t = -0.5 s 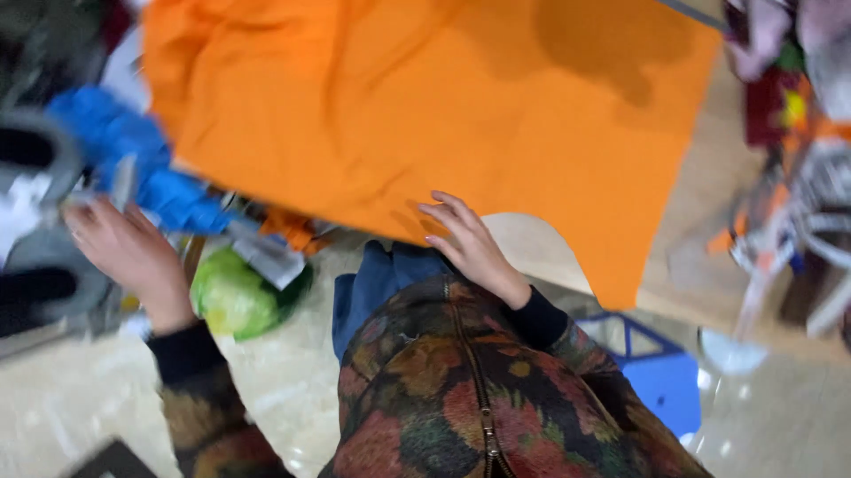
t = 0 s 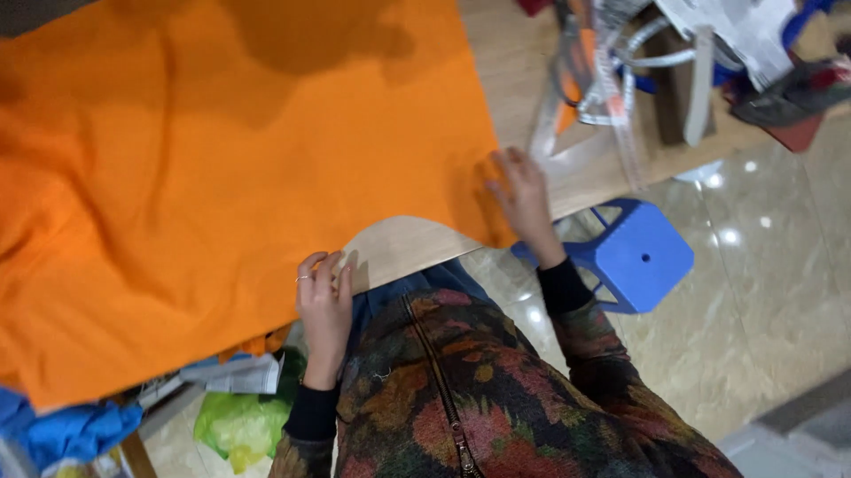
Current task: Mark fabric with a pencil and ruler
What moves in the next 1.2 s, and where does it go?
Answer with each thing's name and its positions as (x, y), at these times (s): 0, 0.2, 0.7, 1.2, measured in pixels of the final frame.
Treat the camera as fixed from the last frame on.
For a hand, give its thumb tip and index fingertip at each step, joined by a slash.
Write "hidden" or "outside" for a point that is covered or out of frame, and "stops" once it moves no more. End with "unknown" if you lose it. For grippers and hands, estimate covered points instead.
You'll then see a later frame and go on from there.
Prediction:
clear plastic ruler: (614, 93) (614, 93) (500, 75) (491, 65)
left hand: (348, 266)/(339, 255) (354, 267)/(349, 259) (365, 264)/(362, 257) (369, 267)/(365, 259)
right hand: (489, 181)/(492, 154) (553, 147)/(562, 127) (511, 139)/(545, 106) (547, 119)/(572, 84)

